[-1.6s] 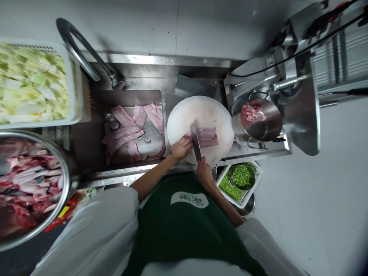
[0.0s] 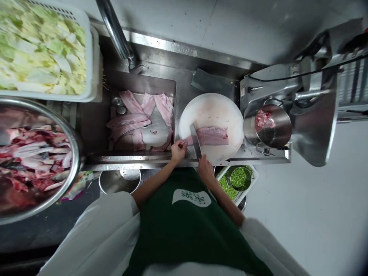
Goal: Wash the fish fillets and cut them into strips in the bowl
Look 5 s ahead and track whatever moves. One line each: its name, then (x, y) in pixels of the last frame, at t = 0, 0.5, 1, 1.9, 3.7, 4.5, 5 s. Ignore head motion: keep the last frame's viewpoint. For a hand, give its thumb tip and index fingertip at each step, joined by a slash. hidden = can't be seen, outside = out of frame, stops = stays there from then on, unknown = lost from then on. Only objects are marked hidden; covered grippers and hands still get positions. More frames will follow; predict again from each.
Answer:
steel cleaver: (196, 143) (199, 141) (195, 145) (194, 130) (225, 147) (213, 158) (207, 142)
long pink fish fillet: (208, 136) (211, 136) (210, 136) (210, 135) (225, 131) stops
small fish piece with skin: hidden hidden hidden hidden hidden (190, 133) (179, 128)
left hand: (189, 142)/(184, 144) (188, 137)/(188, 137) (189, 138)/(189, 139) (190, 132)/(191, 133) (89, 130)/(87, 129) (187, 138)/(192, 131) (183, 131)/(181, 131)
right hand: (200, 165)/(199, 163) (204, 155)/(204, 155) (202, 165)/(200, 165) (196, 146)/(195, 144) (225, 162)/(224, 161) (219, 174)/(217, 173) (213, 157)/(212, 156)

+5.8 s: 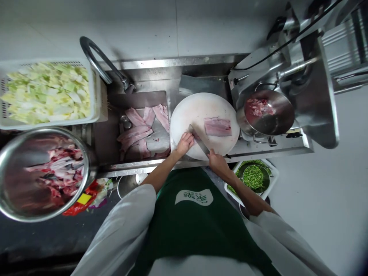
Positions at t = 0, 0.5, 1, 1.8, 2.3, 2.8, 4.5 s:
steel cleaver: (200, 142) (208, 151) (188, 130) (184, 134) (205, 160) (192, 150) (168, 119)
left hand: (193, 139)/(195, 141) (190, 141)/(192, 141) (192, 142)/(194, 143) (190, 144)/(191, 145) (196, 116)/(195, 116) (214, 124)/(207, 123) unknown
right hand: (208, 157)/(209, 155) (218, 164)/(219, 164) (201, 149)/(201, 149) (197, 150)/(197, 148) (220, 173)/(219, 171) (202, 162)/(201, 159) (181, 131)/(183, 128)

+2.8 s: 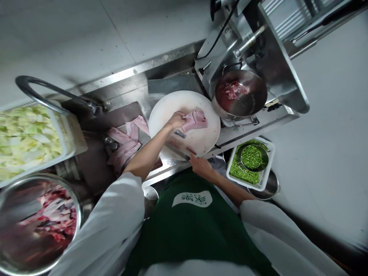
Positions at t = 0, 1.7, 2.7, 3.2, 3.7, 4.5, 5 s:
steel cleaver: (179, 152) (145, 130) (186, 130) (180, 139) (184, 138) (178, 143) (169, 131)
long pink fish fillet: (194, 120) hidden (169, 112) stops
right hand: (191, 162)/(191, 158) (161, 137)/(163, 133) (196, 142)/(198, 140) (189, 149)/(191, 148) (194, 148)/(195, 147) (185, 150)/(187, 150) (182, 144)/(183, 139)

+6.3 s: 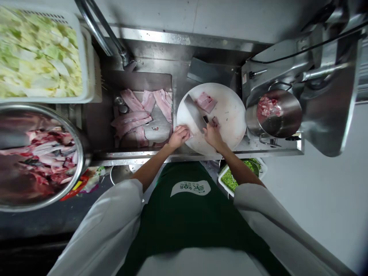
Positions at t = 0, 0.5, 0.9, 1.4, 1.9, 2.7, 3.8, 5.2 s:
steel cleaver: (196, 114) (187, 122) (187, 118) (197, 126) (197, 130) (213, 121) (205, 124) (201, 120)
long pink fish fillet: (206, 103) (206, 103) (206, 103) (206, 103) (205, 101) (202, 129) (196, 130) (197, 130)
left hand: (188, 132)/(189, 134) (187, 134)/(189, 135) (187, 134)/(188, 135) (177, 103)/(177, 104) (206, 104)/(205, 98) (199, 127)/(197, 127) (187, 124)/(188, 124) (199, 132)/(199, 135)
right hand: (202, 128)/(204, 127) (196, 142)/(196, 140) (197, 137)/(198, 136) (207, 142)/(207, 140) (204, 147)/(203, 146) (216, 139)/(216, 138) (210, 144)/(209, 142) (206, 144)/(205, 141)

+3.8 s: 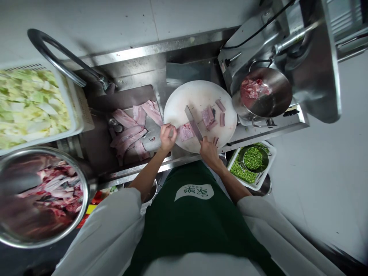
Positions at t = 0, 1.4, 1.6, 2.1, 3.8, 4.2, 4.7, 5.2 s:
steel cleaver: (194, 124) (189, 122) (196, 137) (183, 111) (185, 121) (185, 109) (188, 134) hidden
left hand: (176, 129)/(177, 129) (191, 133)/(191, 136) (191, 133)/(192, 136) (192, 133)/(192, 135) (188, 133)/(188, 136) (187, 133)/(187, 135) stops
right hand: (203, 143)/(203, 141) (199, 144)/(199, 140) (200, 146)/(200, 143) (196, 138)/(195, 135) (194, 141)/(194, 139) (193, 124)/(195, 123) (193, 145)/(194, 143) unknown

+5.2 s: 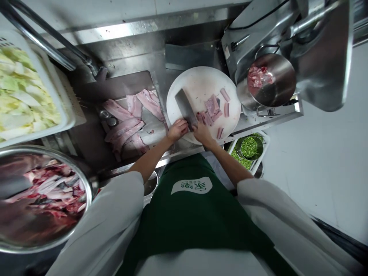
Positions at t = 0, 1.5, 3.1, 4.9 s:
steel cleaver: hidden hidden (112, 141) (212, 113)
bunch of fish strips: (210, 110) (231, 107) (12, 212) hidden
left hand: (189, 128)/(189, 129) (225, 120)/(222, 105) (26, 191)/(30, 185) unknown

